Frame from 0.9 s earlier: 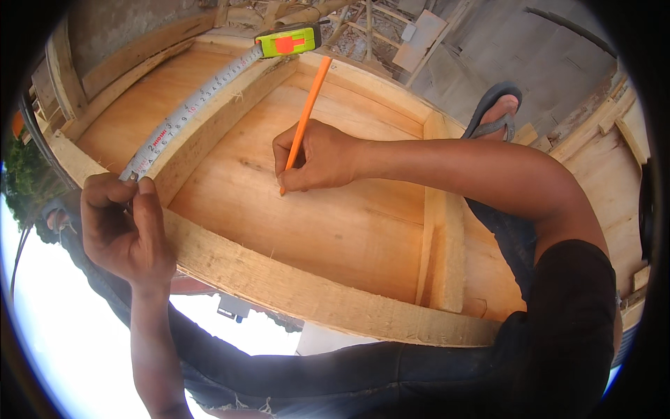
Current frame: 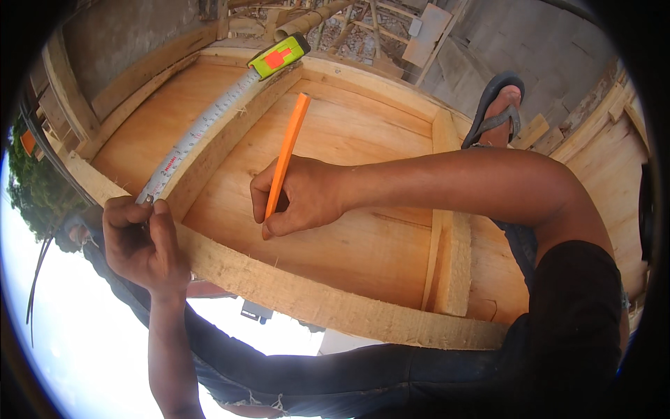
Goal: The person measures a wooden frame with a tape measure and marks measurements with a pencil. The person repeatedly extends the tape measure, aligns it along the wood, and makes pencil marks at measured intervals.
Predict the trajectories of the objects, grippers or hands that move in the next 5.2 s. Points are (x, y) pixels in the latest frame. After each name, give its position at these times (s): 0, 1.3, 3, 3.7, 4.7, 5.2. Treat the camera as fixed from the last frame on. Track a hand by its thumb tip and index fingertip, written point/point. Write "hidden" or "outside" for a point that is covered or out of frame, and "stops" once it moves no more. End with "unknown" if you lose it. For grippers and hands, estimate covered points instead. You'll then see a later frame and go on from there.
orange carpenter pencil: (285, 162) (273, 167) (274, 168) (271, 171) (313, 119) (312, 118)
right hand: (270, 234)/(272, 222) (271, 246)/(273, 234) (267, 247)/(275, 239) (265, 246)/(275, 239) (296, 168)/(303, 165) (295, 166)/(301, 164)

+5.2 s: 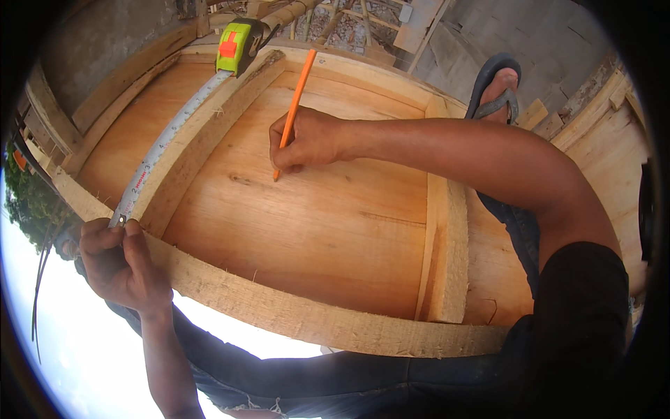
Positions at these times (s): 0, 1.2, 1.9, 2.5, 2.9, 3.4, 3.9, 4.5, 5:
orange carpenter pencil: (293, 113) (291, 115) (292, 115) (289, 115) (289, 115) (284, 114) (295, 80) (422, 12) (402, 35)
right hand: (278, 165)/(284, 162) (277, 167)/(284, 163) (279, 168)/(286, 165) (275, 168)/(283, 165) (275, 167)/(283, 163) (274, 168)/(284, 163) (276, 128)/(289, 126) (419, 35)/(426, 32) (395, 54)/(404, 53)

